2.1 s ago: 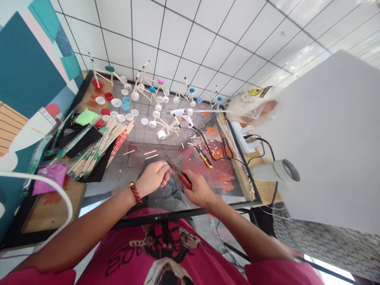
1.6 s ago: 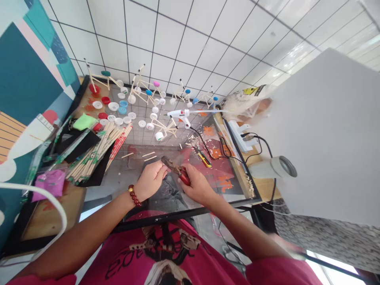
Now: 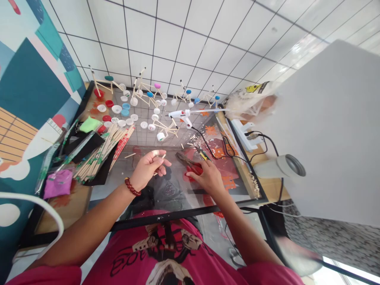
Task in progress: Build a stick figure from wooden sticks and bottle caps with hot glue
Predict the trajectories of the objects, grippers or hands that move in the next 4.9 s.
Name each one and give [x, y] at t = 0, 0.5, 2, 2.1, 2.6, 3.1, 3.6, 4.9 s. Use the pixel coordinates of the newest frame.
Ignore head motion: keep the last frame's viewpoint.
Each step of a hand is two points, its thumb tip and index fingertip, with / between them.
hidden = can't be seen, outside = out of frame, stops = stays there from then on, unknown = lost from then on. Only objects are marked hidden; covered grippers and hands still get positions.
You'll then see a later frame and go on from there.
red-handled pliers: [190, 163] [202, 169] stops
short wooden stick: [152, 159] [152, 159] [152, 159] [152, 159] [152, 159] [152, 159] [152, 159] [148, 148]
short wooden stick: [163, 157] [165, 162] [167, 161] [169, 161] [163, 167] [158, 172] stops
left hand: [166, 159]/[165, 155] [169, 163]/[168, 163] [170, 161]/[169, 163] [172, 162]/[170, 169] [147, 147]/[148, 146] [143, 152]/[145, 150] [150, 156]/[149, 157] [153, 150]/[151, 148]
right hand: [187, 173]/[196, 166] [185, 167]/[183, 163] [172, 164]/[174, 163] [173, 165]/[171, 161] [169, 166]/[169, 168] [167, 171]/[167, 171] [172, 163]/[172, 165] [180, 159]/[181, 149]

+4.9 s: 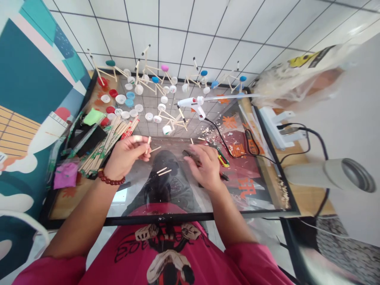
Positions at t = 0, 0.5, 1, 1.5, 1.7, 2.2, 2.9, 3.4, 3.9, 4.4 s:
red-handled pliers: [196, 160] [196, 160] [198, 164] [199, 171] [196, 173] [189, 180] [187, 181] [188, 182] [187, 177] [186, 175]
short wooden stick: [149, 144] [157, 154] [147, 142] [163, 160] [168, 171] [169, 175] [168, 176] [168, 178] [161, 174] [169, 170]
left hand: [153, 148]/[151, 145] [155, 156]/[158, 155] [153, 146]/[151, 141] [166, 162]/[169, 159] [173, 172]/[176, 171] [178, 173]/[178, 177] [177, 172]/[177, 176] [178, 174]/[177, 179] [171, 163]/[173, 165] [175, 168]/[173, 178]
right hand: [186, 158]/[186, 147] [173, 170]/[173, 170] [198, 172]/[204, 170] [199, 180]/[210, 187] [197, 188]/[196, 187] [200, 204]/[184, 179] [205, 209]/[184, 185] [202, 203]/[184, 191] [198, 193]/[186, 170] [197, 188]/[186, 177]

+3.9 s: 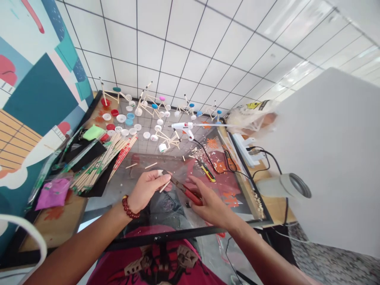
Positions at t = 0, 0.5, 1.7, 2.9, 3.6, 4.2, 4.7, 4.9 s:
red-handled pliers: [185, 189] [184, 188] [180, 182] [192, 174] [209, 180] stops
short wooden stick: [164, 186] [170, 182] [171, 183] [167, 173] [170, 177] [168, 173] [156, 172] [160, 178]
left hand: [173, 175]/[172, 178] [175, 181]/[172, 191] [172, 181]/[169, 190] [170, 176]/[169, 175] [166, 178]/[172, 180] [174, 174]/[171, 179] [155, 175]/[156, 173] [160, 181]/[160, 182]
right hand: [195, 205]/[183, 183] [193, 201]/[183, 190] [187, 190]/[184, 186] [193, 181]/[198, 173] [175, 178]/[171, 181] [173, 176]/[172, 180] [181, 173]/[180, 175] [177, 177]/[174, 177]

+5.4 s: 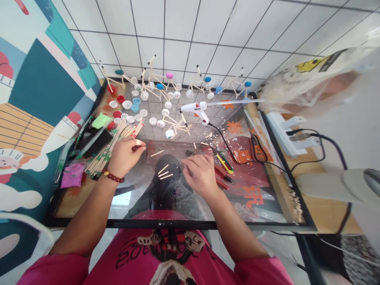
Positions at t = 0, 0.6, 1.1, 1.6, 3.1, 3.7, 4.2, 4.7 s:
red-handled pliers: [218, 174] [218, 174] [203, 167] [199, 174] [183, 187] [180, 178] [179, 175] [179, 171]
short wooden stick: [157, 154] [174, 166] [157, 151] [167, 158] [165, 173] [170, 167] [168, 166] hidden
left hand: [146, 148]/[146, 147] [175, 169]/[170, 169] [161, 154]/[165, 155] [167, 164]/[170, 166] [171, 165]/[170, 174] [170, 168]/[172, 177] [168, 167]/[172, 175] [170, 167]/[172, 172]
right hand: [186, 165]/[181, 163] [181, 166]/[176, 159] [207, 178]/[213, 172] [201, 185]/[200, 188] [189, 197]/[187, 188] [188, 189]/[186, 181] [192, 187]/[187, 184] [193, 179]/[190, 171]

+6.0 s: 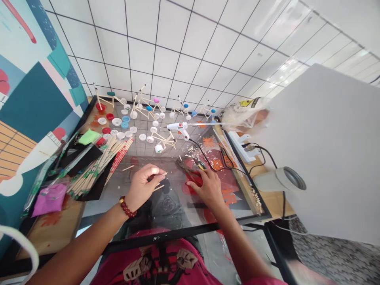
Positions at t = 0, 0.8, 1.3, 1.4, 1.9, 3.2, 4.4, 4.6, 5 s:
short wooden stick: [164, 173] [167, 178] [164, 171] [163, 173] [161, 170] [156, 175] stops
left hand: [164, 175]/[166, 175] [168, 180]/[170, 183] [167, 173]/[165, 173] [167, 173]/[166, 173] [162, 172]/[162, 173] [150, 176]/[152, 176] [155, 177]/[154, 174] [155, 176]/[155, 177] [152, 178]/[153, 173]
right hand: [189, 180]/[196, 169] [173, 177]/[171, 183] [179, 172]/[177, 175] [181, 169]/[180, 171] [165, 171]/[161, 171] [162, 174]/[158, 173] [169, 173]/[166, 172] [166, 176]/[163, 172] [165, 176]/[162, 174]

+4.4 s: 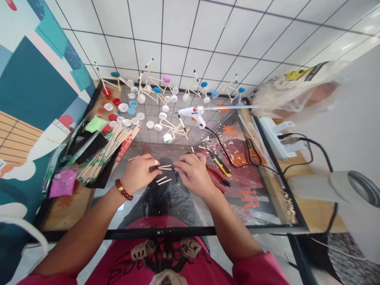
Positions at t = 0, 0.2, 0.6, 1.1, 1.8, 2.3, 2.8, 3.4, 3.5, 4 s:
short wooden stick: [161, 179] [161, 179] [161, 179] [161, 179] [161, 179] [161, 179] [161, 179] [161, 179] [164, 173] [165, 171]
right hand: [177, 167]/[173, 165] [173, 170]/[170, 165] [172, 170]/[169, 168] [173, 169]/[170, 170] [178, 167]/[176, 169] [175, 169]/[173, 171] [175, 169]/[173, 171] [170, 180]/[169, 182] [172, 171]/[170, 173] [175, 166]/[169, 166]

